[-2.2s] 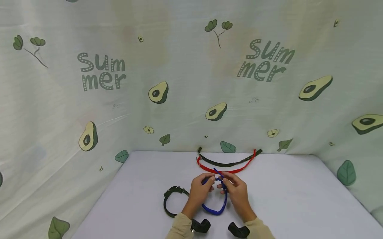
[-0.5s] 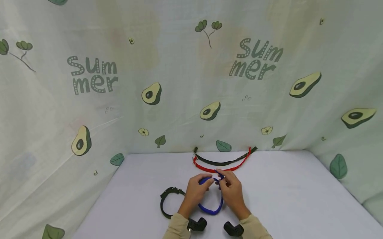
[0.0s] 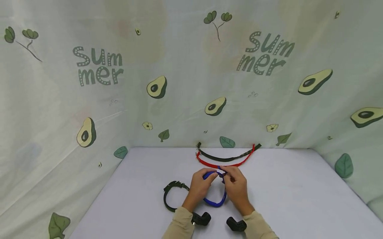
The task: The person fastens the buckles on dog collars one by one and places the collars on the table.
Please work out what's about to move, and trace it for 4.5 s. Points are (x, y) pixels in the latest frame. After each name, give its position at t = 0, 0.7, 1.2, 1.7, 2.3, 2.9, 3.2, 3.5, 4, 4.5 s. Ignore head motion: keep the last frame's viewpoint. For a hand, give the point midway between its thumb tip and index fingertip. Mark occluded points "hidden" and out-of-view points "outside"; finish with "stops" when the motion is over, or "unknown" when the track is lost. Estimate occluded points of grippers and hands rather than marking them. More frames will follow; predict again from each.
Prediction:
left hand: (218, 174) (220, 174) (220, 175) (221, 175) (220, 174) (220, 174) (219, 177) (218, 178) (215, 180) (212, 180)
right hand: (226, 173) (225, 172) (226, 173) (227, 174) (226, 175) (227, 173) (224, 178) (224, 182) (226, 180) (222, 182)

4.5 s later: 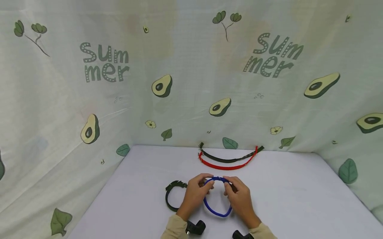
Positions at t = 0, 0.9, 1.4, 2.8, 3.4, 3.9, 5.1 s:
blue dog collar: (218, 197) (214, 195) (210, 188) (210, 187) (210, 190) (210, 192) (213, 196)
left hand: (215, 181) (211, 180) (202, 177) (200, 180) (200, 185) (199, 187) (202, 192)
right hand: (226, 183) (224, 182) (222, 184) (223, 184) (222, 189) (221, 191) (225, 194)

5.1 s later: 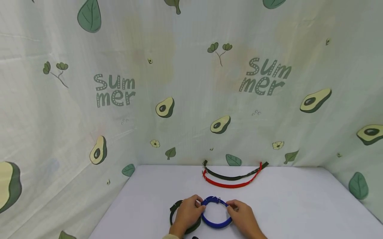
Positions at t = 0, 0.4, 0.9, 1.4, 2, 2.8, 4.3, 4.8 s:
left hand: (205, 208) (206, 208) (207, 210) (204, 209) (199, 201) (204, 194) (217, 186) (215, 186)
right hand: (228, 210) (229, 212) (230, 212) (230, 212) (232, 209) (242, 199) (250, 187) (251, 190)

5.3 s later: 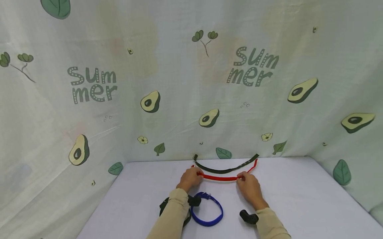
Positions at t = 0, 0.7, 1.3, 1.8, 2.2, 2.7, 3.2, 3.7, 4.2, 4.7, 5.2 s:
red dog collar: (223, 179) (220, 183) (222, 192) (219, 196) (218, 199) (216, 203) (214, 203) (216, 204) (217, 205) (215, 207) (216, 209)
left hand: (204, 180) (201, 181) (199, 187) (196, 182) (187, 178) (188, 180) (185, 175) (186, 177) (188, 177) (189, 177) (192, 175)
right hand: (241, 181) (242, 177) (249, 179) (250, 181) (247, 179) (244, 181) (242, 180) (246, 180) (246, 180) (243, 179) (236, 180)

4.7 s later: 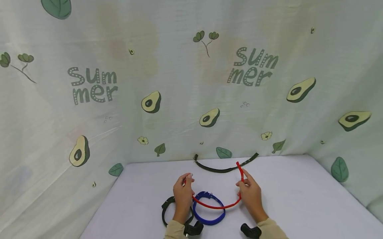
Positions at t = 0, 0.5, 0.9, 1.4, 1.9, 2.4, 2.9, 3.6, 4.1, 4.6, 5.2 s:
left hand: (191, 176) (193, 175) (196, 176) (197, 176) (204, 178) (206, 179) stops
right hand: (244, 178) (237, 179) (232, 181) (224, 182) (220, 184) stops

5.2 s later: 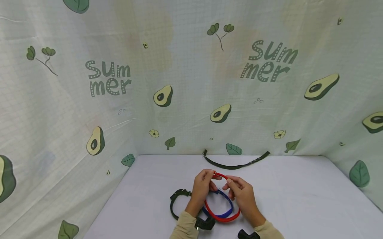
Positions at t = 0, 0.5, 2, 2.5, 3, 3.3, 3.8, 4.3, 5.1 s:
red dog collar: (222, 198) (223, 199) (227, 203) (227, 202) (227, 203) (230, 204) (232, 201) (231, 195) (231, 194)
left hand: (216, 174) (218, 175) (221, 174) (219, 172) (216, 172) (217, 172) (222, 173) (235, 183) (235, 181)
right hand: (228, 181) (226, 182) (228, 186) (228, 186) (229, 188) (233, 190) (238, 188) (239, 182) (239, 177)

